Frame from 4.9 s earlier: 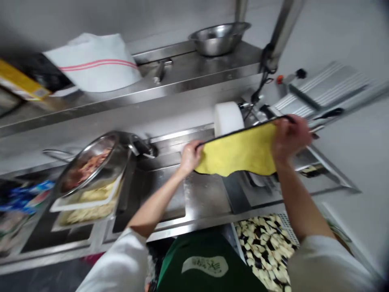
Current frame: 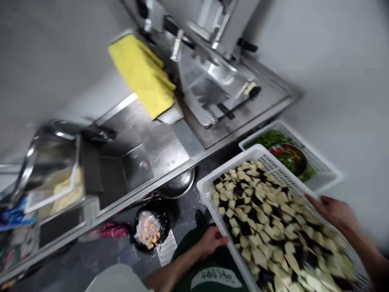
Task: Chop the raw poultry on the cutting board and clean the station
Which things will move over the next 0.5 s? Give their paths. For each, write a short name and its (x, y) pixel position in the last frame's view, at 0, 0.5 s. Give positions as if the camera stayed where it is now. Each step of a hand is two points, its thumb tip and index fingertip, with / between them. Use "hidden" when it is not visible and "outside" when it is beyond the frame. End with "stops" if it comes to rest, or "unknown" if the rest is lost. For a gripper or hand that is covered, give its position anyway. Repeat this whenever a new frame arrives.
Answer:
white basket of chopped eggplant: (283, 231) (226, 233)
left hand: (229, 241)/(228, 240) (164, 283)/(182, 271)

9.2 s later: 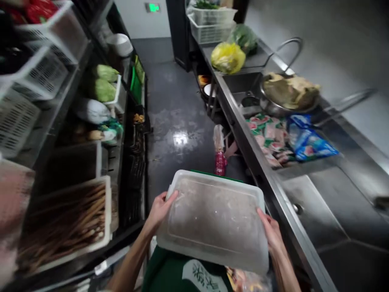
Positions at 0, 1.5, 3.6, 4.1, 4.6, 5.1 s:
translucent lidded plastic container: (214, 219) outside (122, 18) (121, 16) (132, 23) (154, 40)
right hand: (257, 208)/(255, 216) outside/(153, 4) (133, 2)/(139, 12) (131, 0)/(138, 11) unknown

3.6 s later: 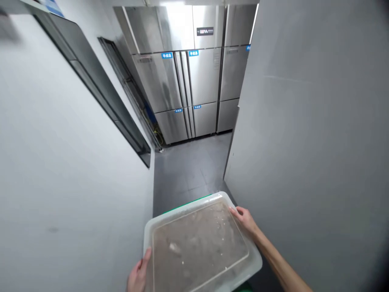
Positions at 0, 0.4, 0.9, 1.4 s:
translucent lidded plastic container: (201, 246) (201, 243) (241, 280) outside
left hand: (154, 245)/(156, 256) (146, 247)/(151, 260) (199, 277)/(190, 285) outside

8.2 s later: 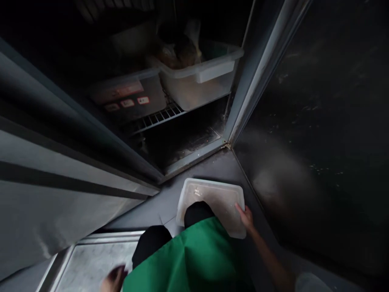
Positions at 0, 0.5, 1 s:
translucent lidded plastic container: (214, 204) (215, 202) (215, 176)
right hand: (236, 204)/(239, 206) (238, 202)/(238, 204) (243, 179)/(244, 184)

